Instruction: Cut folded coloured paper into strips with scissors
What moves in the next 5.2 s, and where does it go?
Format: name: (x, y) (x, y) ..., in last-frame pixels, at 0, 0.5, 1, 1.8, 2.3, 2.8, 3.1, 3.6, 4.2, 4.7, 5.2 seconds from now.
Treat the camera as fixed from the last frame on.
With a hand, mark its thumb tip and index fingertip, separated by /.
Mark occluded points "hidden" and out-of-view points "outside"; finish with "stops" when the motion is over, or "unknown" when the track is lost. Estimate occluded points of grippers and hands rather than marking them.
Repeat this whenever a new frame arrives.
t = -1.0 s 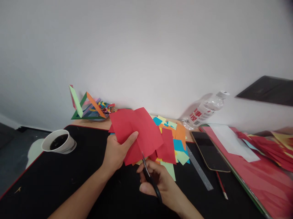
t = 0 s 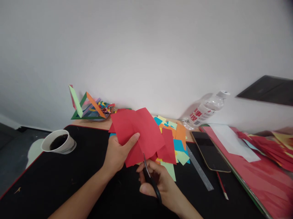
creased red paper sheet: (137, 136) (138, 136) (140, 137) (146, 133) (158, 118) (144, 111) (146, 112) (145, 113) (145, 113) (151, 116) (151, 118)
black-handled scissors: (147, 173) (147, 172) (148, 172) (154, 175) (163, 168) (155, 155) (155, 153) (157, 153) (158, 154) (163, 157) (164, 157)
left hand: (138, 134)/(137, 138) (138, 135)/(136, 138) (140, 136)/(138, 141) (147, 132)/(142, 138) (160, 111)/(152, 119) (145, 104)/(138, 115) (148, 105)/(140, 118) (147, 106)/(141, 117) (145, 108)/(140, 118) (154, 111)/(149, 117) (152, 112)/(150, 118)
right hand: (139, 191)/(138, 174) (138, 187)/(140, 176) (139, 190)/(139, 174) (141, 201)/(143, 176) (142, 214)/(147, 170) (135, 188)/(146, 160) (138, 183)/(143, 157) (140, 181)/(143, 156) (139, 176)/(142, 158) (141, 181)/(154, 167) (142, 180)/(155, 168)

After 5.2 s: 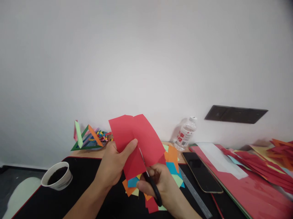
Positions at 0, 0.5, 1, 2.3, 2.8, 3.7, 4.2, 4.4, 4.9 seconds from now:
creased red paper sheet: (137, 144) (137, 145) (132, 143) (137, 148) (137, 148) (137, 148) (140, 150) stops
black-handled scissors: (148, 174) (148, 174) (146, 174) (149, 181) stops
left hand: (137, 141)/(137, 145) (137, 141)/(137, 143) (131, 134)/(131, 139) (135, 138)/(134, 137) (135, 138)/(133, 140) (134, 138)/(133, 140) (137, 139)/(135, 141) stops
right hand: (131, 191)/(144, 186) (132, 189)/(146, 185) (132, 192)/(140, 181) (132, 202)/(138, 184) (132, 201)/(137, 186) (130, 196)/(135, 185) (131, 197)/(140, 195) (134, 200)/(137, 194) (132, 197)/(139, 195)

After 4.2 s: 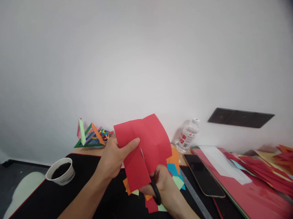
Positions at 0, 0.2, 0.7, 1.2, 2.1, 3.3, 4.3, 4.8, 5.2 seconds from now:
creased red paper sheet: (143, 148) (143, 148) (143, 149) (143, 149) (139, 149) (156, 170) (157, 164) (161, 174) (151, 157)
black-handled scissors: (151, 178) (150, 178) (152, 179) (151, 177) (181, 155) (193, 149) (193, 147) (194, 148) (181, 149)
left hand: (141, 138)/(139, 139) (142, 139)/(140, 140) (141, 138)/(139, 140) (141, 139)/(139, 141) (109, 115)/(130, 123) (147, 154)/(152, 151) (140, 151)/(151, 140) (158, 167)/(166, 152) (159, 153)/(153, 139)
right hand: (134, 194)/(142, 193) (137, 196)/(140, 192) (134, 194)/(141, 193) (132, 191)/(145, 198) (163, 162)/(161, 152) (174, 154)/(177, 145) (177, 147)/(180, 141) (178, 143)/(182, 140) (167, 148)/(171, 137)

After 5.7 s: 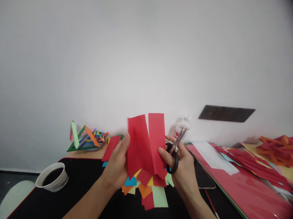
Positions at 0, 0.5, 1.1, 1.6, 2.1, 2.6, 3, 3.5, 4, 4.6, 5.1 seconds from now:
creased red paper sheet: (147, 146) (146, 151) (109, 130) (123, 136) (122, 135) stops
black-handled scissors: (174, 148) (171, 153) (143, 176) (140, 176) (140, 174) stops
left hand: (130, 133)/(142, 132) (154, 156)/(154, 143) (116, 127)/(112, 120) (131, 136)/(128, 131) stops
right hand: (160, 147)/(165, 139) (155, 153)/(161, 143) (134, 198)/(136, 181) (129, 197)/(130, 178) (128, 195)/(130, 178) (127, 197)/(130, 177) (128, 199)/(131, 177) (127, 200)/(131, 176) (127, 197)/(131, 179) (127, 193)/(133, 181) (126, 193)/(132, 180)

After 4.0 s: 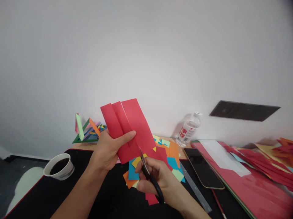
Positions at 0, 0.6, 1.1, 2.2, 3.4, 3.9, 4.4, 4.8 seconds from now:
creased red paper sheet: (128, 129) (127, 129) (127, 129) (132, 131) (135, 134) stops
left hand: (138, 131)/(132, 125) (137, 131)/(132, 125) (137, 131)/(131, 125) (140, 133)/(136, 128) (141, 136)/(137, 132) stops
right hand: (133, 196)/(136, 175) (133, 192)/(138, 178) (131, 192)/(137, 177) (133, 187)/(139, 179) (131, 189)/(137, 173) (131, 186)/(138, 175) stops

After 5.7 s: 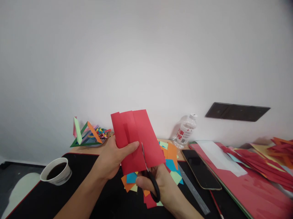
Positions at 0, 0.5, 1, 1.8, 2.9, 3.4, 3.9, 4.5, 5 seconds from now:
creased red paper sheet: (137, 141) (138, 140) (137, 140) (135, 145) (135, 145) (120, 135) (127, 140) (135, 146) (135, 146)
black-handled scissors: (148, 172) (148, 172) (146, 173) (144, 176) (143, 176) (146, 178) (145, 169) (147, 172) (148, 172)
left hand: (142, 141)/(140, 135) (143, 141)/(140, 136) (139, 137)/(135, 131) (137, 135)/(132, 132) (136, 136)/(132, 133) (124, 129)/(118, 128) (132, 132)/(127, 132) (138, 137)/(133, 137) (139, 138)/(133, 142)
right hand: (133, 186)/(134, 165) (132, 183)/(132, 171) (130, 186)/(136, 172) (126, 187)/(132, 169) (128, 178)/(132, 177) (139, 206)/(140, 185) (137, 189)/(132, 163) (139, 191)/(134, 178) (137, 193)/(134, 177)

